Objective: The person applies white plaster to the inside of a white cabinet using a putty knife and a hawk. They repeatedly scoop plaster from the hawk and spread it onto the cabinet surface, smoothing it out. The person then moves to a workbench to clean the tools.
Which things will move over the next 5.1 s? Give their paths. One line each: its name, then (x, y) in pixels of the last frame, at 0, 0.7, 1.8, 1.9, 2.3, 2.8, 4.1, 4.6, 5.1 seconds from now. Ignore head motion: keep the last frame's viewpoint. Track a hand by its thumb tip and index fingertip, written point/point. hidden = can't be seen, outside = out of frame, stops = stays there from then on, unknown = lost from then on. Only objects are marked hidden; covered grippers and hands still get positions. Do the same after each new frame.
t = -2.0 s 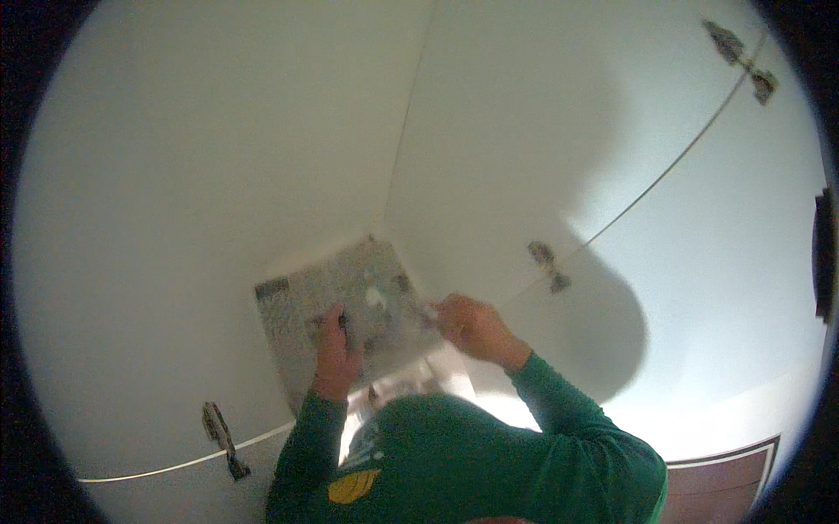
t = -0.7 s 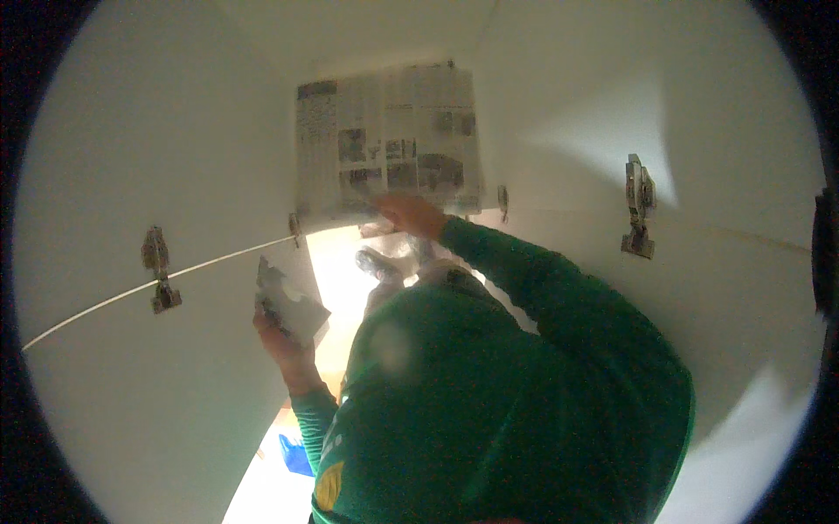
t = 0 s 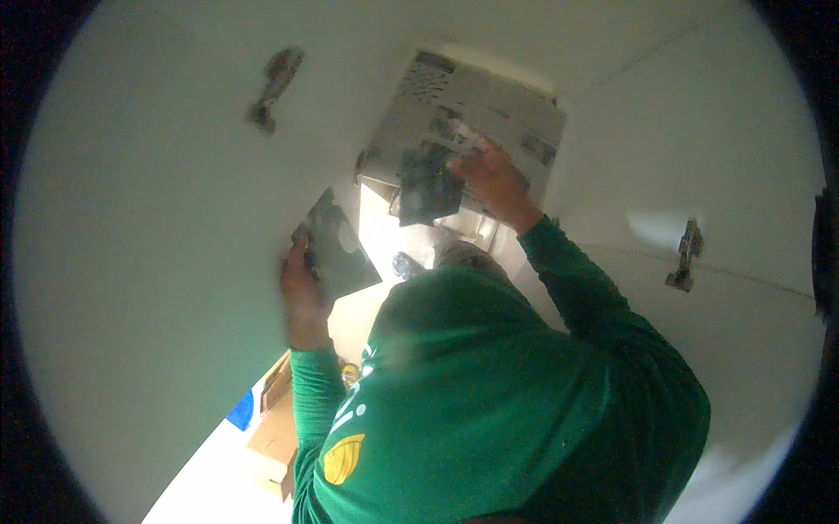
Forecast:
wide metal plaster scraper: (336, 246) (363, 234) (321, 409) (317, 411) (282, 405) (209, 409) (145, 279) (106, 242) (97, 240)
metal putty knife blade: (430, 186) (432, 199) (334, 393) (329, 396) (271, 383) (191, 313) (161, 239) (134, 213) (111, 207)
left hand: (303, 240)/(322, 228) (325, 226)/(334, 214) (332, 425)/(326, 416) (328, 425)/(321, 416) (290, 418)/(285, 409) (209, 422)/(207, 413) (140, 287)/(140, 280) (103, 252)/(103, 245) (95, 246)/(96, 241)
right hand: (459, 170)/(456, 132) (394, 175)/(387, 156) (317, 413)/(291, 412) (312, 417)/(289, 416) (245, 394)/(233, 379) (167, 318)/(158, 312) (154, 231)/(155, 234) (129, 207)/(131, 210) (109, 205)/(111, 205)

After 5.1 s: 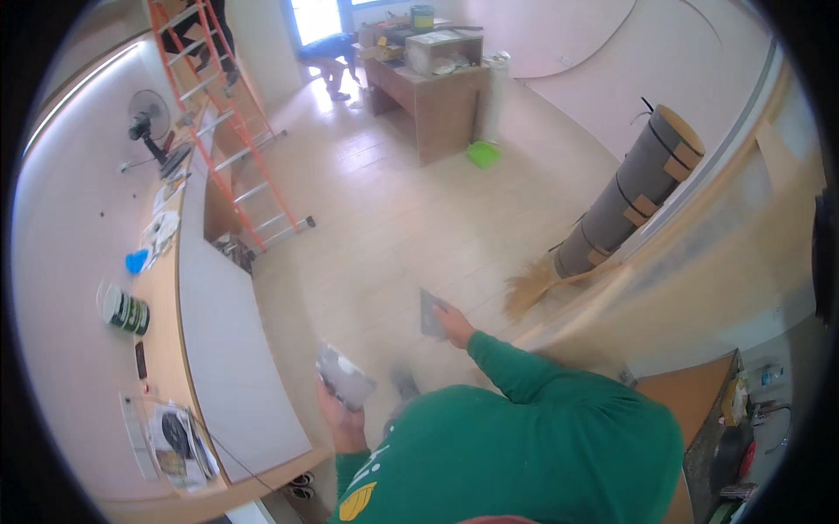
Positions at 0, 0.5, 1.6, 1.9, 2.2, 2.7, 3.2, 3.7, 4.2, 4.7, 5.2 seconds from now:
wide metal plaster scraper: (345, 376) (338, 191) (367, 74) (384, 63) (422, 57) stops
metal putty knife blade: (434, 316) (481, 242) (446, 46) (445, 46) (446, 46) (436, 27) (438, 41) (434, 25) (436, 40) stops
left hand: (317, 380)/(329, 362) (318, 186)/(330, 184) (357, 68)/(363, 71) (374, 57)/(379, 60) (411, 50)/(417, 54) (417, 43)/(424, 45) (406, 44)/(413, 46) (415, 44)/(422, 45) (408, 45)/(416, 45) stops
right hand: (437, 308)/(432, 303) (478, 239)/(481, 239) (459, 46)/(449, 44) (456, 44)/(446, 45) (455, 45)/(446, 46) (440, 30)/(435, 25) (450, 39)/(441, 38) (438, 29)/(432, 24) (447, 37)/(438, 35) stops

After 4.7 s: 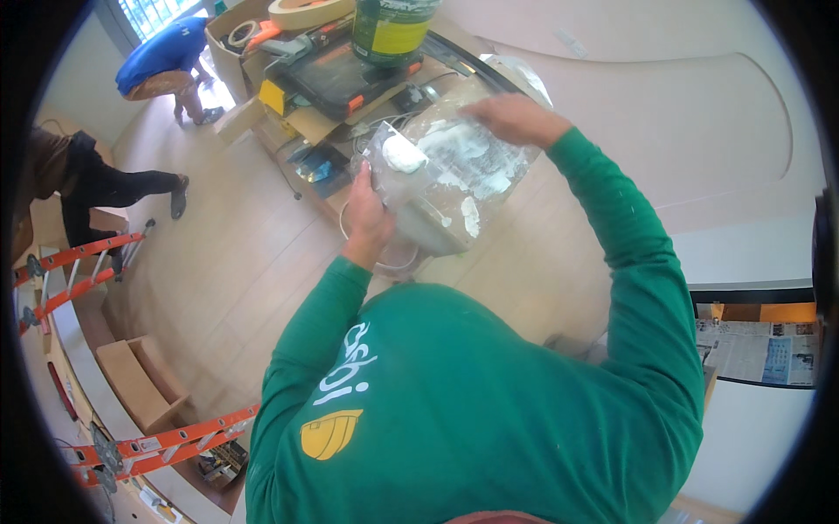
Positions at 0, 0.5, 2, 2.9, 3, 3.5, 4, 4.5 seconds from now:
wide metal plaster scraper: (396, 164) (398, 161) (453, 113) (561, 436) (557, 468) outside outside outside
metal putty knife blade: (461, 121) (475, 175) (542, 154) (589, 449) (587, 488) outside outside outside
left hand: (365, 164)/(382, 152) (367, 161)/(383, 150) (462, 96)/(475, 112) (586, 436)/(586, 420) (570, 470)/(575, 451) (565, 520)/outside outside outside
right hand: (484, 122)/(467, 118) (493, 159)/(471, 152) (578, 133)/(556, 129) (589, 468)/(596, 456) (583, 505)/(592, 494) outside outside outside

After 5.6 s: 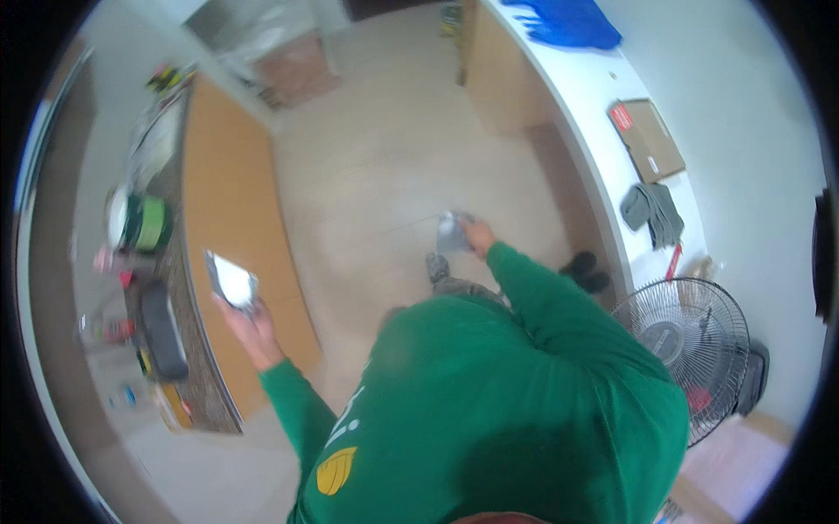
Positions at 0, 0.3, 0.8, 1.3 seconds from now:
wide metal plaster scraper: (232, 282) (315, 205) (288, 36) (294, 4)
metal putty knife blade: (454, 232) (512, 143) (473, 198) (439, 27)
left hand: (222, 292)/(234, 273) (286, 198)/(308, 188) (267, 32)/(287, 29) outside/(293, 1)
right hand: (466, 222)/(468, 219) (514, 127)/(529, 124) (475, 186)/(479, 185) (440, 18)/(447, 15)

